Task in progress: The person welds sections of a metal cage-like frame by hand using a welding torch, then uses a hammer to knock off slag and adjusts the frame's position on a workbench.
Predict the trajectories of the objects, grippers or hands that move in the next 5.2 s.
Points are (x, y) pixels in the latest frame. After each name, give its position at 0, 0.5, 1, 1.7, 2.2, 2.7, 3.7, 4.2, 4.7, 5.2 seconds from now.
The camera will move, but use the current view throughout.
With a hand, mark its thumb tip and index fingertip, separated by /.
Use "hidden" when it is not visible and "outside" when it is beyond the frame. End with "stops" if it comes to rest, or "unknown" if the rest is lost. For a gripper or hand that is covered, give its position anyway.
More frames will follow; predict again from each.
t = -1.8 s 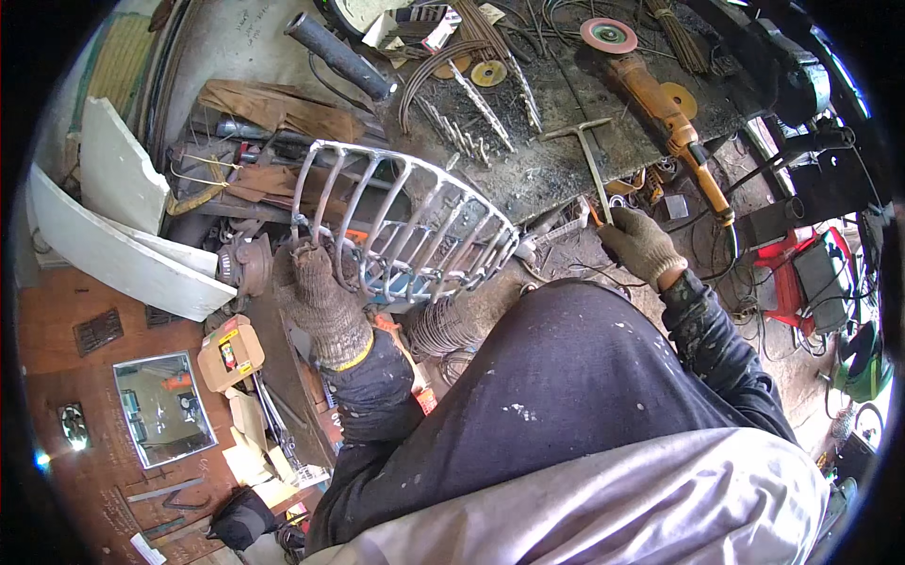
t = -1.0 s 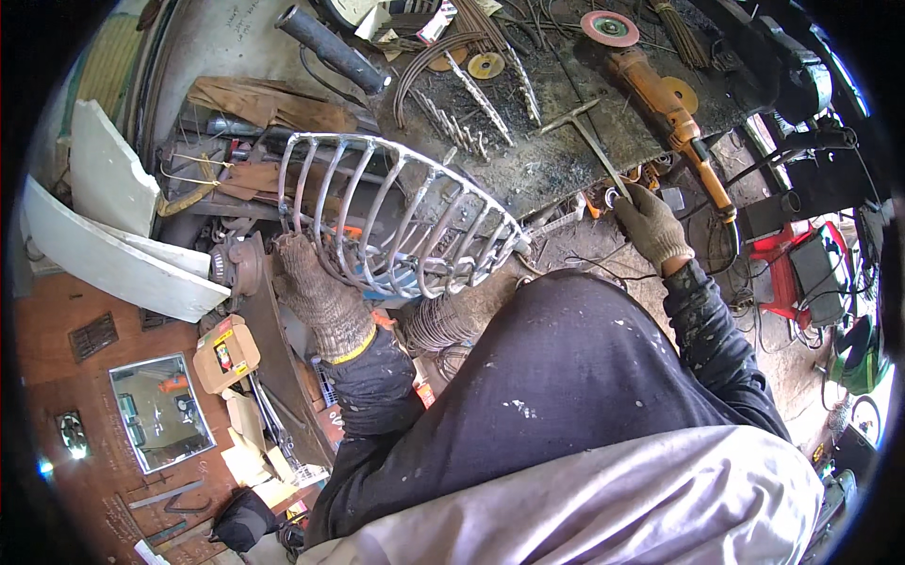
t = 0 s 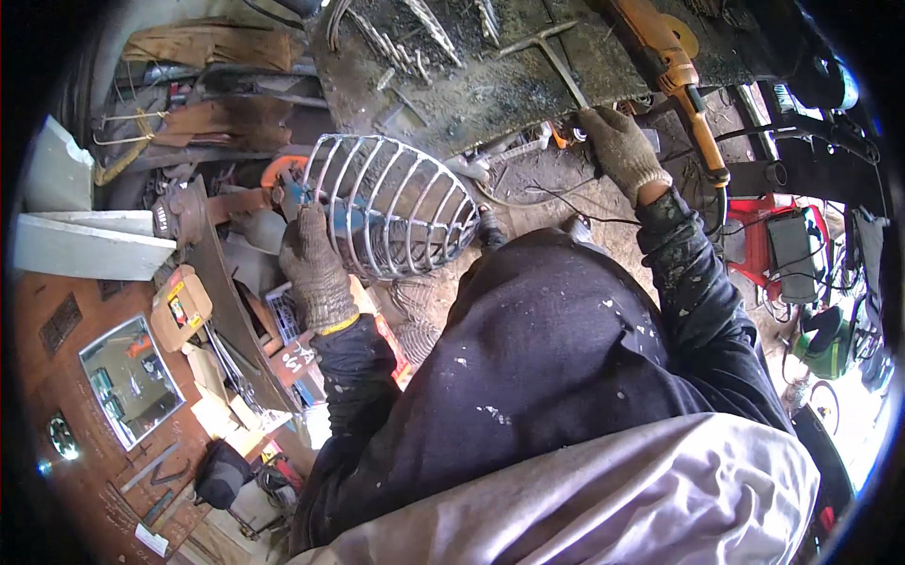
metal wire cage frame: (389, 206) (418, 200) (429, 198) (433, 203) stops
steel chipping hammer: (560, 71) (569, 106) (531, 169) (502, 196) (494, 197) (497, 201) (508, 204) stops
left hand: (306, 208)/(320, 209) (359, 211)/(366, 222) (377, 206)/(373, 203) (397, 219)/(391, 210) (404, 221)/(386, 210) (402, 220)/(386, 211) (377, 227)/(378, 217) (396, 224)/(386, 209) stops
right hand: (583, 116)/(582, 123) (594, 166)/(593, 160) (531, 212)/(526, 203) (509, 225)/(507, 210) (506, 225)/(499, 197) (506, 226)/(502, 195) stops

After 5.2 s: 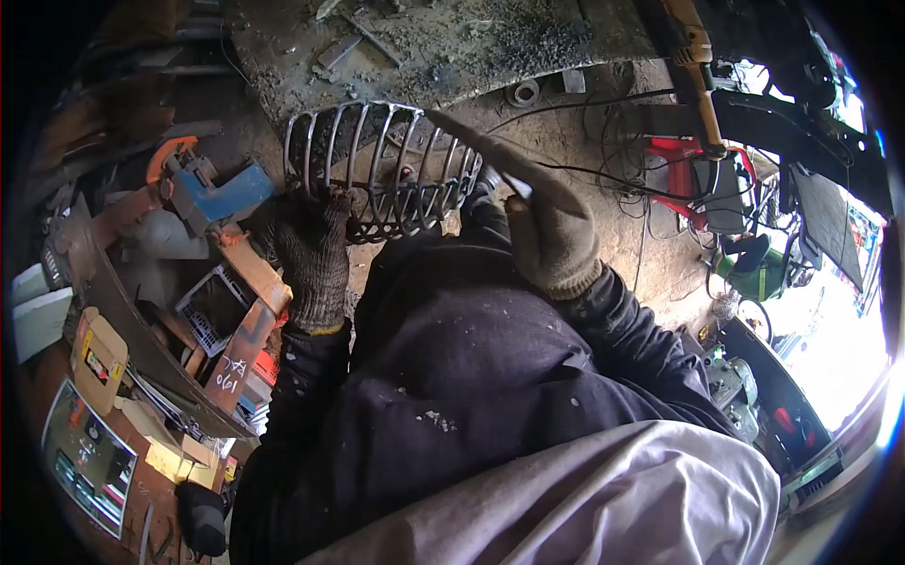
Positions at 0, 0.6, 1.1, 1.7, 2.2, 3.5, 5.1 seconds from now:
steel chipping hammer: (515, 175) (493, 160) (497, 157) (513, 171) (517, 172) (496, 169) (450, 137)
left hand: (337, 200)/(318, 187) (318, 200)/(312, 185) (318, 204)/(308, 186) (334, 201)/(318, 183) (333, 203)/(311, 182) (338, 205)/(318, 184) (304, 205)/(320, 188)
right hand: (509, 200)/(510, 164) (508, 198)/(510, 164) (511, 196)/(510, 161) (511, 196)/(511, 160) (514, 196)/(512, 160) (498, 196)/(499, 159) (467, 177)/(465, 135)

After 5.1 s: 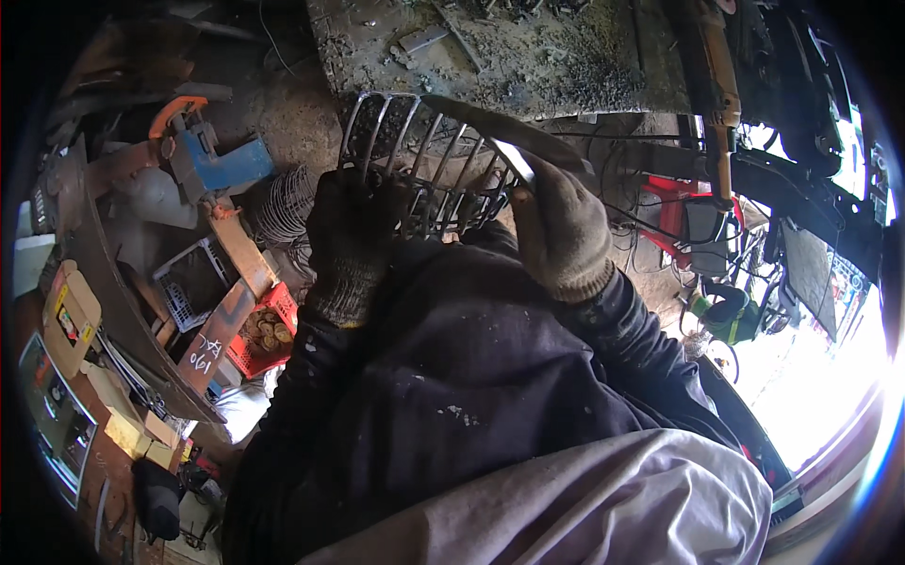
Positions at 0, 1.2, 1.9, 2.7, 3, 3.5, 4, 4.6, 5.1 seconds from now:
steel chipping hammer: (513, 153) (520, 132) (488, 136) (508, 124) (548, 134) (541, 157) (539, 164) (520, 160) (562, 151)
left hand: (339, 189)/(359, 174) (388, 198)/(381, 183) (407, 188)/(372, 190) (403, 198)/(388, 190) (393, 192)/(387, 191) (352, 182)/(368, 171) (388, 181)/(365, 178) (359, 179)/(363, 172) (332, 172)/(345, 176)
right hand: (521, 193)/(529, 154) (528, 178)/(529, 144) (505, 181)/(507, 144) (520, 175)/(522, 131) (555, 184)/(556, 148) (540, 197)/(548, 154) (540, 202)/(548, 159) (532, 205)/(538, 162) (556, 197)/(561, 160)

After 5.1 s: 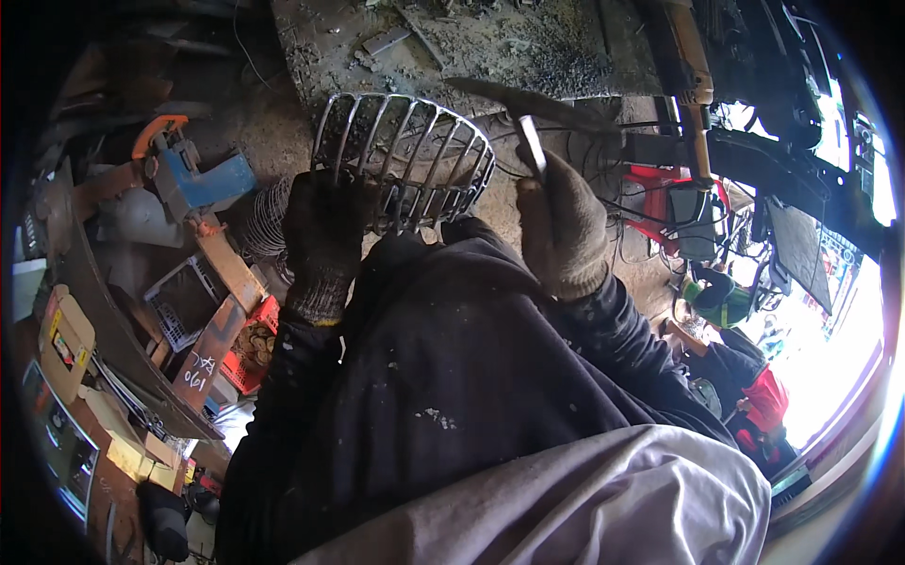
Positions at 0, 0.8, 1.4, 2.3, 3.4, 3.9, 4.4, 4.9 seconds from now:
metal wire cage frame: (402, 162) (357, 167) (359, 164) (358, 162) (337, 150) (342, 148) (341, 130) (364, 119)
steel chipping hammer: (530, 138) (559, 134) (526, 154) (594, 107) (595, 61) (606, 90) stops
left hand: (309, 177)/(321, 180) (299, 200)/(287, 187) (286, 195)/(280, 181) (295, 190)/(273, 173) (241, 171)/(237, 159) (232, 166)/(243, 156) (241, 122)/(245, 112) (288, 74)/(276, 86)
right hand: (530, 186)/(532, 149) (550, 178)/(543, 152) (525, 198)/(519, 176) (573, 145)/(563, 131) (579, 76)/(597, 58) (655, 134)/(680, 113) (634, 178)/(654, 155) (630, 200)/(647, 182)

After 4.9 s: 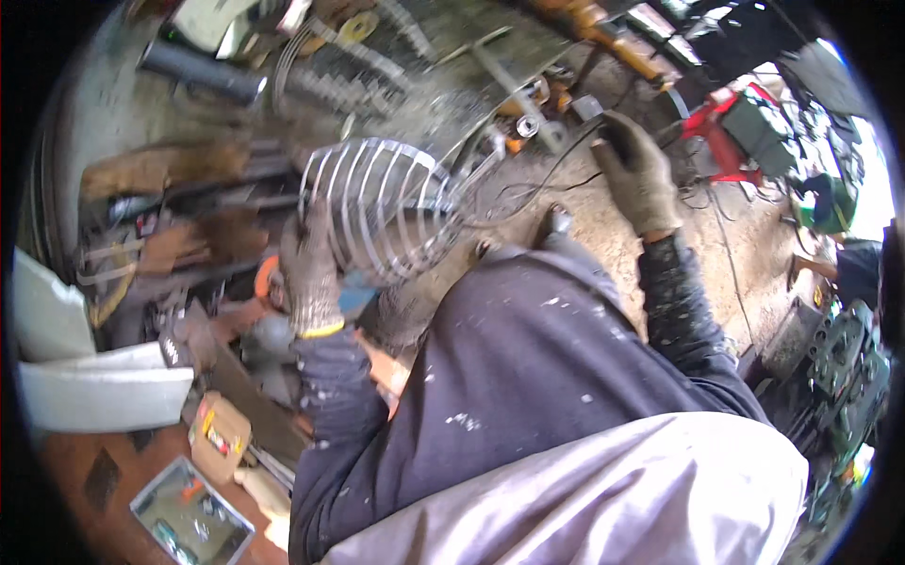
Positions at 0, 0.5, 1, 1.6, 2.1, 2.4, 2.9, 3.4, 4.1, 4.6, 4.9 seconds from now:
metal wire cage frame: (379, 209) (398, 213) (402, 214) (402, 219) (405, 212) (396, 213) (399, 210) stops
welding electrode holder with rod: hidden outside outside (742, 15) (823, 146) (778, 236) (593, 275) (614, 263) (621, 243) (627, 230) (619, 229)
left hand: (315, 206)/(320, 215) (339, 200)/(336, 208) (340, 210)/(340, 230) (343, 215)/(333, 223) (347, 204)/(342, 220) (338, 197)/(337, 210) (344, 194)/(341, 215) (344, 197)/(339, 211) (345, 193)/(341, 211) stops
right hand: (595, 144)/(603, 120) (694, 52)/(703, 43) outside/(714, 3) outside/(737, 2) (815, 129)/(814, 122) (749, 232)/(767, 219) (582, 290)/(600, 255) (598, 283)/(619, 248) (627, 272)/(634, 232) (630, 261)/(641, 224) (626, 252)/(633, 220)

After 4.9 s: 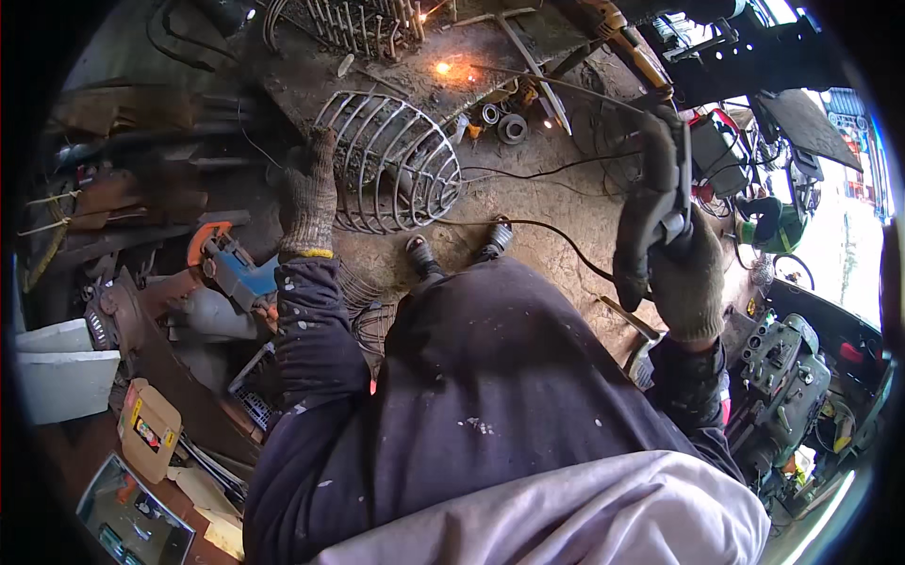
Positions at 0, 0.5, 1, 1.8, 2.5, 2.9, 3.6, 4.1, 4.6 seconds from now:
welding electrode holder with rod: (652, 209) (651, 235) (614, 272) (605, 272) (607, 274) (627, 268) (612, 267) (608, 266) (616, 264)
left hand: (329, 132)/(313, 153) (327, 136)/(318, 157) (323, 138)/(308, 161) (319, 140)/(307, 156) (320, 146)/(302, 149) (326, 139)/(309, 149) (325, 135)/(311, 147) (322, 145)/(313, 144) (308, 149)/(307, 135)
right hand: (642, 234)/(649, 206) (627, 251)/(636, 225) (583, 284)/(600, 255) (575, 288)/(593, 257) (585, 290)/(600, 265) (593, 277)/(602, 249) (581, 283)/(598, 251) (586, 282)/(596, 255) (584, 275)/(597, 250)

